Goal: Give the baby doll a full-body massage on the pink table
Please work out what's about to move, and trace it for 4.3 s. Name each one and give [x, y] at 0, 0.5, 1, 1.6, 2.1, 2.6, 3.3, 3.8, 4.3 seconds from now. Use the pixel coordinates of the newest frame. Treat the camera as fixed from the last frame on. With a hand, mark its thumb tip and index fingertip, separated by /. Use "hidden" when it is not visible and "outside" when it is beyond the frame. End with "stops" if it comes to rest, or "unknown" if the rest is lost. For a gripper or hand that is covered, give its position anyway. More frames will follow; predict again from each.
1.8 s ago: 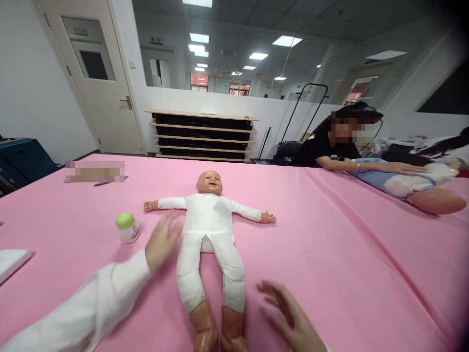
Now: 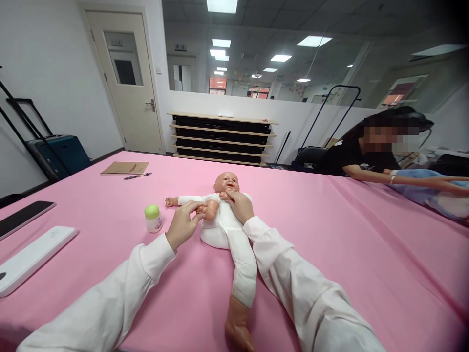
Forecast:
left hand: [203, 211]/[207, 206] [173, 279]/[179, 267] [179, 299]/[187, 286] [209, 214]/[213, 209] [190, 244]/[195, 233] [181, 311]/[188, 302] [200, 213]/[201, 206] [176, 277]/[182, 267] [178, 296]/[185, 285]
right hand: [226, 198]/[222, 193] [284, 202]/[281, 200] [284, 198]/[280, 197] [225, 200]/[219, 195] [274, 193]/[276, 191] unknown

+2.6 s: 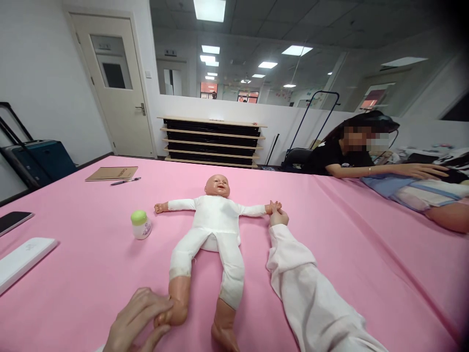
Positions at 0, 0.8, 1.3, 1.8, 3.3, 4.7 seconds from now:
left hand: [165, 317]/[173, 306] [188, 216]/[189, 209] [161, 282]/[168, 271] [163, 301]/[169, 289] [172, 333]/[179, 324] [260, 206]/[263, 208]

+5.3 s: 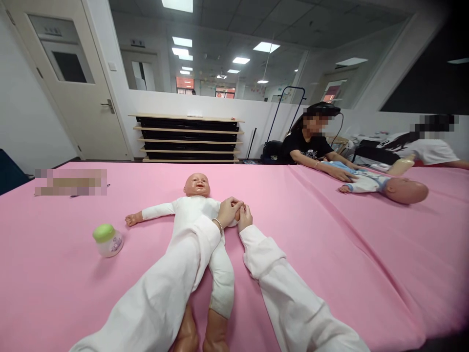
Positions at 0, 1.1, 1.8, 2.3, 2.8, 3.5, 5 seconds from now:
baby doll with white cloth body: [196, 233] [200, 233] [200, 229] [198, 226] [197, 226] [197, 227] [190, 225]
left hand: [241, 202]/[242, 204] [202, 197]/[206, 191] [139, 215]/[133, 207] [142, 200]/[146, 198] [142, 199]/[147, 198] [141, 200]/[144, 202] [185, 269]/[175, 242]
right hand: [241, 204]/[238, 205] [259, 201]/[260, 203] [158, 187]/[152, 183] [143, 197]/[144, 199] [143, 197]/[147, 198] [145, 200]/[144, 200] [175, 242]/[167, 251]

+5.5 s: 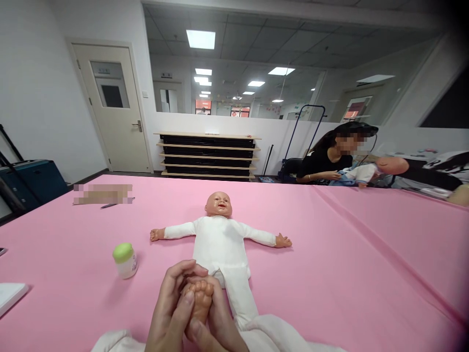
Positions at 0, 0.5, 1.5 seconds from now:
left hand: [188, 289]/[191, 267] [198, 298]/[196, 273] [196, 294]/[201, 274]

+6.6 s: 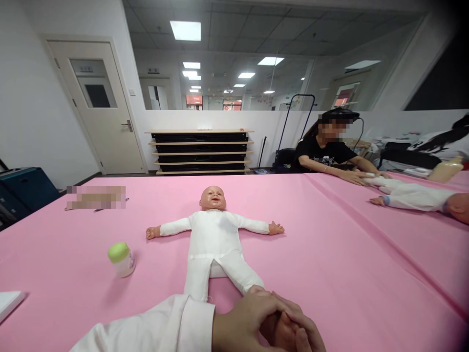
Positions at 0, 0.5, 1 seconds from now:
left hand: outside/[300, 336] [292, 335]/[298, 339] outside

